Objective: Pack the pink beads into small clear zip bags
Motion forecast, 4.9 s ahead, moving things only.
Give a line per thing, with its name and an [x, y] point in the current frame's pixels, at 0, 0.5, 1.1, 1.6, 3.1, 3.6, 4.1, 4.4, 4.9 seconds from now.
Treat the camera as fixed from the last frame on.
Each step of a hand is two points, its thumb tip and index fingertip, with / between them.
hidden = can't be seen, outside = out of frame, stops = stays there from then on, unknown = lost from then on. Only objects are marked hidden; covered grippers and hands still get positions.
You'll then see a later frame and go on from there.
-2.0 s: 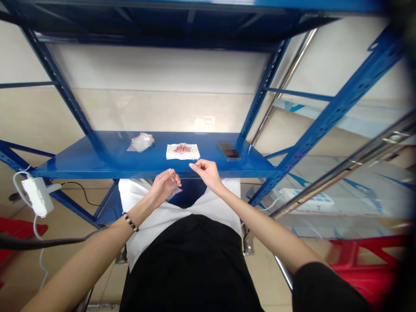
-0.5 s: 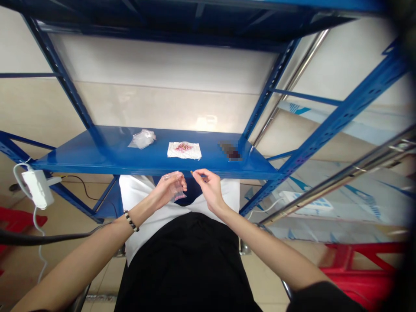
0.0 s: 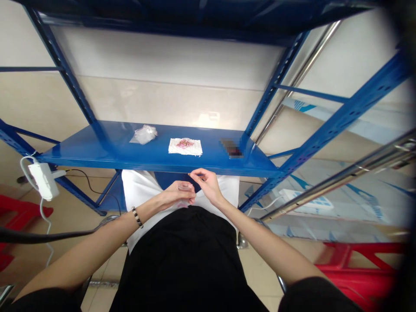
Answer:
small clear zip bag with pink beads: [185, 192] [185, 192] [191, 182] [192, 183] [187, 184] [186, 182] [185, 183] [186, 189] [188, 185]
left hand: [197, 195]/[194, 194] [196, 192]/[194, 191] [197, 193]/[201, 189] [190, 178]/[192, 179] [188, 170]/[186, 178] [184, 167]/[182, 177] [184, 174]/[183, 179] stops
right hand: [192, 174]/[191, 175] [188, 181]/[187, 182] [198, 170]/[199, 173] [198, 170]/[199, 164] [190, 172]/[192, 179] [190, 172]/[193, 179] [191, 176]/[192, 180] [188, 179]/[188, 183] [188, 179]/[194, 184]

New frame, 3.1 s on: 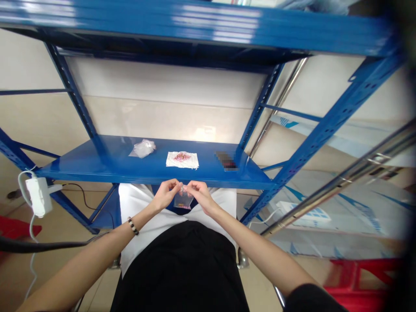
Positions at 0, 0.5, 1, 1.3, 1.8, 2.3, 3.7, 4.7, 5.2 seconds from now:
small clear zip bag with pink beads: [183, 198] [182, 195] [181, 196] [182, 202] [185, 198] [190, 196] [207, 164] stops
small clear zip bag: hidden hidden hidden hidden hidden hidden hidden [145, 152] [167, 179]
left hand: [183, 184]/[182, 192] [180, 181]/[178, 190] [180, 187]/[179, 192] [184, 191]/[181, 195] [181, 190]/[179, 194] [180, 191]/[175, 197] [174, 211]/[175, 213] [172, 205]/[172, 207] [169, 182]/[174, 184]
right hand: [185, 186]/[188, 193] [185, 186]/[189, 192] [187, 189]/[187, 193] [183, 192]/[184, 196] [184, 192]/[189, 197] [188, 185]/[188, 188] [146, 155]/[137, 149] [151, 153]/[146, 152] [170, 175]/[165, 173]

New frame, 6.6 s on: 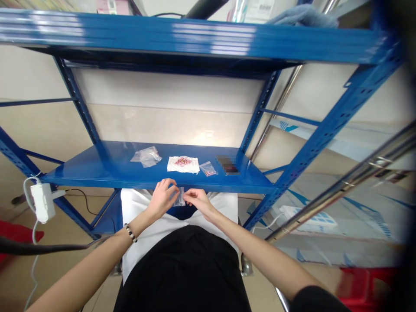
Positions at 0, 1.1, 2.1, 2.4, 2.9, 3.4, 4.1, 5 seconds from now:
left hand: [179, 192]/[179, 192] [180, 197]/[179, 200] [185, 204]/[190, 190] [179, 200]/[185, 190] [179, 198]/[184, 193] [177, 197]/[181, 194] [178, 200]/[182, 196] [181, 202]/[180, 202]
right hand: [183, 196]/[183, 198] [187, 198]/[186, 192] [186, 197]/[188, 193] [190, 192]/[185, 191] [185, 203]/[175, 201] [185, 206]/[172, 202] [184, 207]/[172, 204] [181, 212]/[176, 212]

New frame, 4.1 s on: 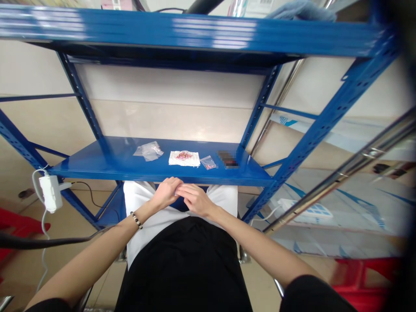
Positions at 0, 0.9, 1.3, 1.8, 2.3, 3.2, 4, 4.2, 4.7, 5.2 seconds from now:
small clear zip bag: hidden hidden [168, 181] [167, 178] [171, 181] [180, 194] [176, 187] [176, 186] [178, 189] [172, 183]
left hand: [180, 191]/[183, 187] [183, 192]/[182, 193] [174, 179]/[172, 181] [176, 178]/[171, 181] [179, 183]/[174, 184] [186, 197]/[184, 196] [187, 186]/[181, 188] [187, 186]/[181, 188] [189, 189]/[183, 190] [184, 183]/[177, 185]
right hand: [186, 197]/[174, 194] [183, 202]/[178, 202] [190, 163]/[186, 163] [184, 157]/[182, 159] [183, 158]/[185, 161] [180, 191]/[181, 192] unknown

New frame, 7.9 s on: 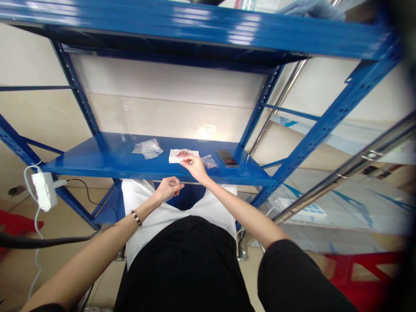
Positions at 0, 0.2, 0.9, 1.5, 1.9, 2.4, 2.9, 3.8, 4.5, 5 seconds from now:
small clear zip bag: [173, 185] [179, 190] [177, 194] [174, 191] [173, 190] [169, 186] [176, 184] [176, 188] stops
left hand: [185, 185]/[179, 188] [187, 195]/[185, 193] [188, 186]/[187, 190] [186, 181]/[183, 186] [180, 174]/[181, 182] [176, 172]/[178, 178] [187, 186]/[181, 187] stops
right hand: [181, 163]/[181, 165] [180, 188]/[180, 189] [187, 182]/[183, 184] [192, 153]/[190, 151] [190, 152]/[188, 152] [192, 155]/[190, 156] [180, 176]/[179, 177] [190, 158]/[189, 160] [187, 156]/[187, 157] [181, 160]/[180, 162]

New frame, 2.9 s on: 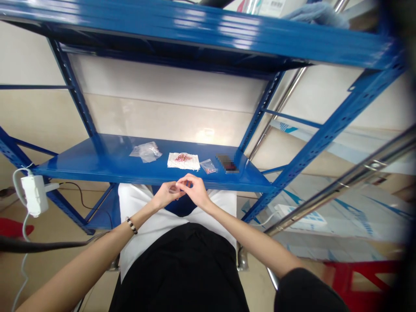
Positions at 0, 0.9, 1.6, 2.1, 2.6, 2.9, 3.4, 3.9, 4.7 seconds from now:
small clear zip bag: [174, 190] [174, 194] [173, 195] [174, 196] [179, 198] [171, 198] [174, 200] [164, 193] [170, 195]
left hand: [185, 192]/[180, 193] [188, 192]/[182, 194] [187, 191]/[182, 194] [188, 192]/[181, 195] [187, 201]/[184, 200] [185, 193]/[181, 195] [185, 190]/[182, 194] [176, 183]/[173, 190] [182, 185]/[178, 191]
right hand: [179, 181]/[177, 182] [189, 163]/[188, 164] [186, 159]/[185, 160] [180, 164]/[179, 166] [176, 193]/[177, 195] [181, 189]/[177, 190] [187, 163]/[185, 160] [182, 154]/[183, 156] [176, 148]/[175, 148]

